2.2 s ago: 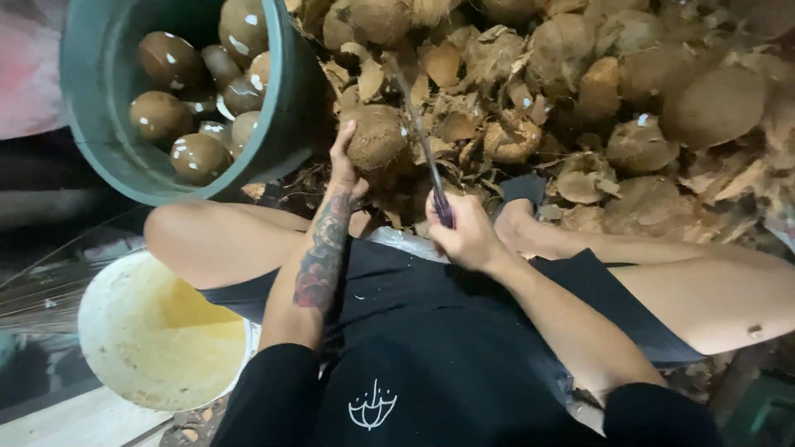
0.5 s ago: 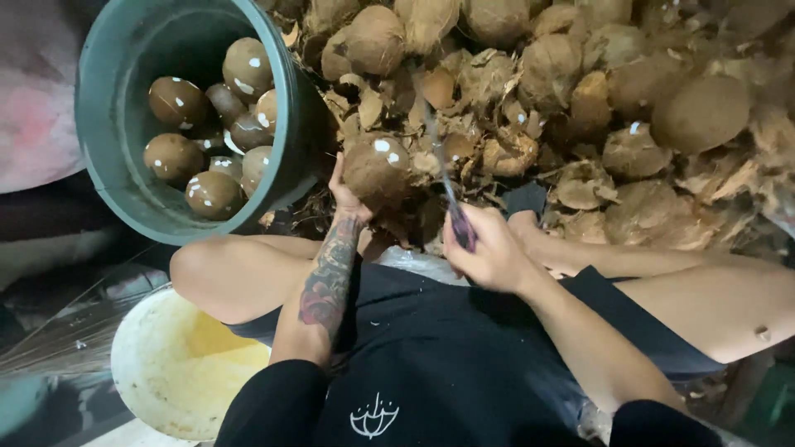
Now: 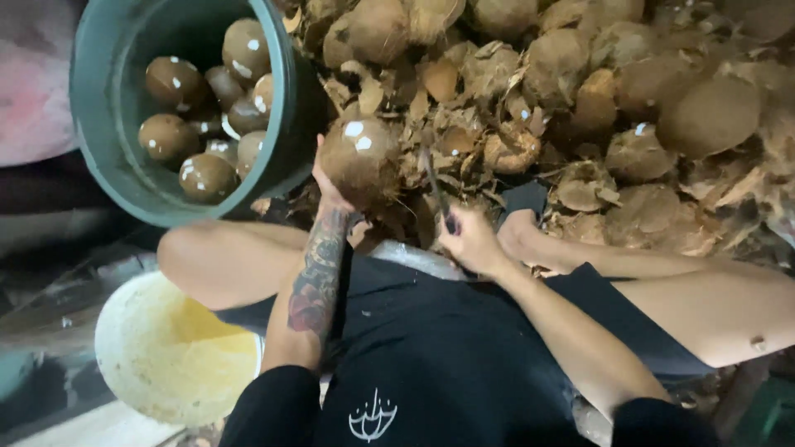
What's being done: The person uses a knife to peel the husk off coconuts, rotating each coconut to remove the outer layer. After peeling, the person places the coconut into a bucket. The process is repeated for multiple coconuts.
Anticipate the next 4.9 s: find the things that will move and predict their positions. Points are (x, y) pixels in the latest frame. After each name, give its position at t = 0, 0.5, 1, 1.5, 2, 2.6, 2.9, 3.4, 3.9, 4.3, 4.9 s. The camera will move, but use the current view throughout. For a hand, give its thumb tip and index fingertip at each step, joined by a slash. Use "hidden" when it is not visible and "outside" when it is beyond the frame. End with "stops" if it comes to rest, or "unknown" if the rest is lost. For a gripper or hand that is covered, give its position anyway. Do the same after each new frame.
curved knife with dark handle: (437, 192) (431, 203) (442, 228) (413, 188) (513, 282) (521, 278) (426, 189) (432, 203) (418, 202) (543, 198) (570, 262)
brown coconut with white chips: (360, 159) (361, 155) (362, 150) (370, 152) (375, 154) (362, 143) (372, 152) (367, 152) (366, 144) (367, 150) (365, 161)
left hand: (311, 128)/(352, 116) (318, 134)/(352, 120) (319, 141)/(348, 124) (347, 138)/(363, 132) (355, 133)/(359, 125) (340, 134)/(351, 124) (338, 133)/(361, 126) (335, 136)/(358, 129) (336, 135)/(359, 129) (330, 132)/(357, 127) (333, 137)/(364, 133)
right hand: (440, 239)/(442, 240) (434, 243)/(444, 249) (431, 248)/(438, 251) (429, 239)/(435, 232) (437, 235)/(440, 236) (423, 260)/(424, 267) (434, 238)/(442, 241) (429, 241)/(443, 244) (422, 240)/(425, 240) (443, 244)/(449, 243) (443, 244)/(447, 249)

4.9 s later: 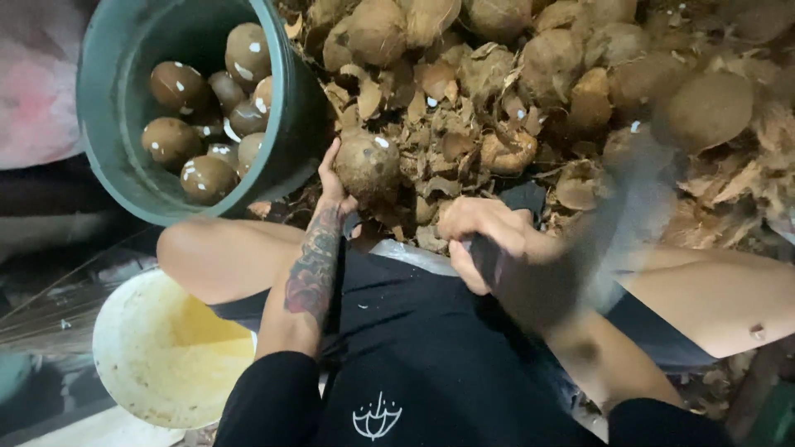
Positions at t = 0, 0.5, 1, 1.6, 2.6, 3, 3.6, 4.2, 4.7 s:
curved knife with dark handle: (571, 255) (556, 198) (505, 154) (521, 180) (436, 175) (425, 196) (438, 205) (427, 199) (448, 206)
brown coconut with white chips: (366, 164) (370, 162) (373, 159) (376, 152) (374, 147) (371, 148) (371, 145) (372, 156) (366, 140)
left hand: (335, 140)/(366, 137) (336, 137)/(368, 133) (338, 134)/(364, 130) (348, 135)/(370, 133) (338, 135)/(367, 126) (340, 135)/(359, 129) (329, 132)/(361, 125) (339, 134)/(369, 130) (317, 133)/(349, 116)
right hand: (444, 240)/(448, 245) (449, 229)/(452, 232) (451, 233)/(456, 231) (442, 249)/(445, 243) (442, 230)/(445, 234) (428, 235)/(433, 238) (429, 236)/(435, 237) (435, 239)/(441, 248) (439, 236)/(445, 247)

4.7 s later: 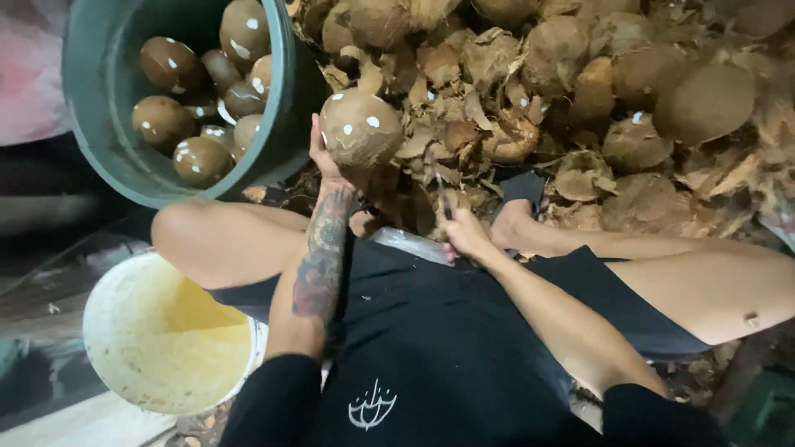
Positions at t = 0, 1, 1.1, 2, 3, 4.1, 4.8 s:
curved knife with dark handle: (443, 196) (571, 285) (408, 178) (414, 182) (459, 166) (438, 174) (488, 143)
brown coconut with white chips: (360, 129) (363, 145) (358, 141) (367, 146) (370, 164) (368, 139) (381, 167)
left hand: (310, 121)/(343, 104) (330, 120)/(359, 118) (330, 122)/(356, 119) (331, 130)/(359, 121) (341, 138)/(361, 135) (331, 119)/(355, 113) (358, 137)/(378, 139)
right hand: (434, 226)/(440, 237) (443, 213)/(447, 230) (434, 208)/(437, 223) (422, 233)/(427, 229) (438, 226)/(447, 228) (436, 222)/(442, 226) (448, 226)/(450, 232)

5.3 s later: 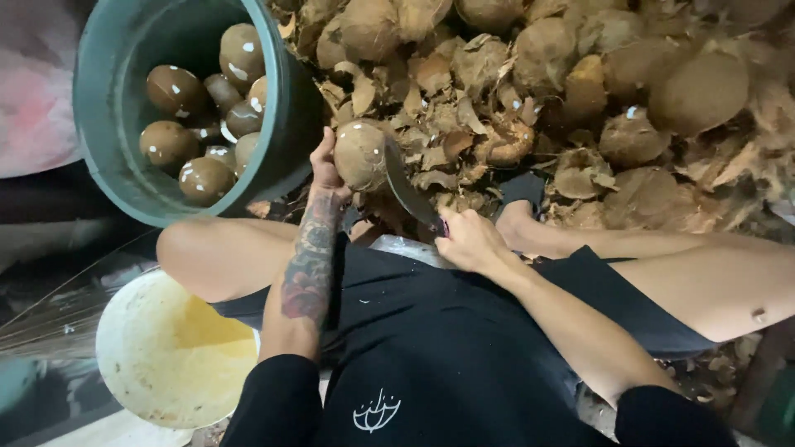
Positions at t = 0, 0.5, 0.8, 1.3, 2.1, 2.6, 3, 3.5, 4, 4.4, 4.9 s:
curved knife with dark handle: (409, 192) (484, 141) (635, 275) (403, 179) (422, 181) (394, 193) (402, 182) (475, 133) (425, 177) (433, 173) (421, 169)
brown coconut with white chips: (365, 154) (356, 142) (366, 143) (365, 136) (365, 140) (366, 148) (369, 141) (388, 153) (371, 134) (375, 135) (367, 125)
left hand: (334, 125)/(365, 123) (305, 136)/(337, 117) (339, 126)/(359, 126) (334, 120)/(359, 113) (328, 119)/(351, 115) (336, 123)/(363, 122) (334, 120)/(363, 115) (354, 128)/(380, 127) (337, 121)/(362, 117) (339, 126)/(362, 118) (329, 125)/(355, 114)
right hand: (443, 240)/(450, 236) (454, 206)/(456, 191) (465, 233)/(474, 230) (423, 238)/(431, 234) (430, 224)/(434, 214) (430, 246)/(432, 221) (444, 225)/(438, 202) (458, 195)/(460, 194) (433, 228)/(444, 222) (440, 220)/(448, 216) (436, 232)/(441, 219)

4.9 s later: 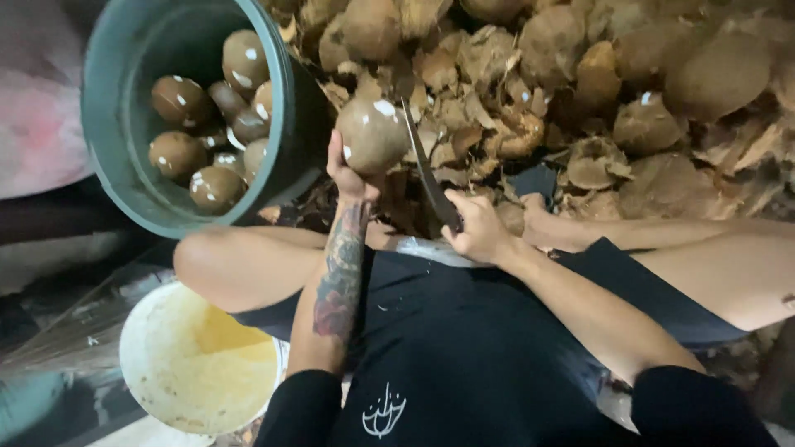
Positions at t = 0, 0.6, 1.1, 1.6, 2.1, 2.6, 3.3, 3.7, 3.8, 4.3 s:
curved knife with dark handle: (427, 176) (412, 173) (431, 117) (392, 141) (392, 141) (392, 141) (442, 129) (560, 84) (641, 77) (784, 57)
brown coconut with white chips: (371, 134) (377, 142) (362, 143) (361, 119) (229, 128) (246, 133) stops
left hand: (334, 136)/(359, 123) (347, 137)/(365, 126) (329, 135)/(349, 130) (307, 112)/(330, 90) (121, 142)/(151, 137) (199, 132)/(211, 142) (343, 140)/(338, 137) (406, 137)/(409, 133) (423, 124)/(424, 120) (435, 127)/(431, 123)
right hand: (446, 238)/(449, 225) (433, 217)/(440, 209) (436, 161)/(446, 141) (361, 106)/(357, 75) (254, 149)/(203, 110) (266, 118)/(251, 97) (464, 170)/(470, 161) (565, 132)/(559, 113) (628, 111)/(622, 91) (751, 96)/(754, 87)

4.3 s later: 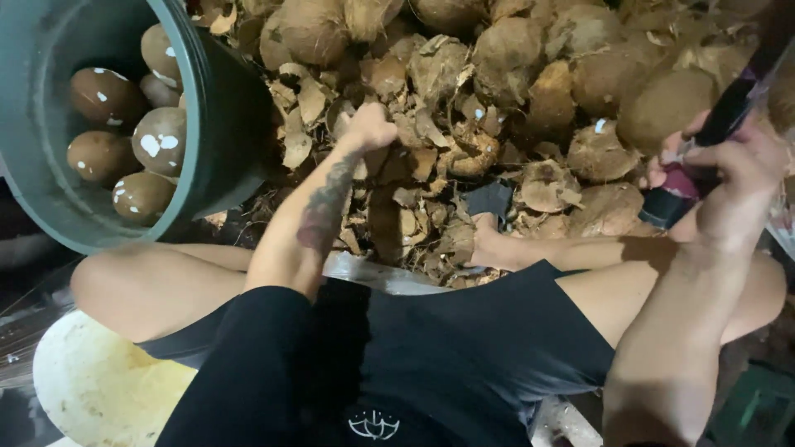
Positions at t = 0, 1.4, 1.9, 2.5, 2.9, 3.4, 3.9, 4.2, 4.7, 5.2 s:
curved knife with dark handle: (733, 106) (576, 124) (454, 173) (526, 378) (345, 258) (359, 225) (401, 313) (354, 212) (372, 218) (407, 335)
light tan fibrous coconut: (386, 78) (331, 114) (281, 144) (304, 169) (325, 168) (329, 164) (316, 166) (321, 160) (323, 164) (305, 159)
left hand: (388, 134)/(386, 127) (278, 102)/(327, 82) (196, 136)/(257, 104) (264, 156)/(297, 145) (287, 148)/(316, 141) (288, 146)/(318, 138) (273, 147)/(302, 136) (273, 143)/(314, 133) (271, 150)/(311, 137) (256, 151)/(300, 137)
right hand: (691, 152)/(695, 142) (525, 171)/(538, 172) (418, 230)/(431, 237) (357, 339)/(370, 336) (353, 324)/(366, 319) (363, 280)/(370, 276) (367, 283)/(369, 286) (388, 262)/(398, 260) (387, 266)/(393, 262) (377, 287)/(383, 288)

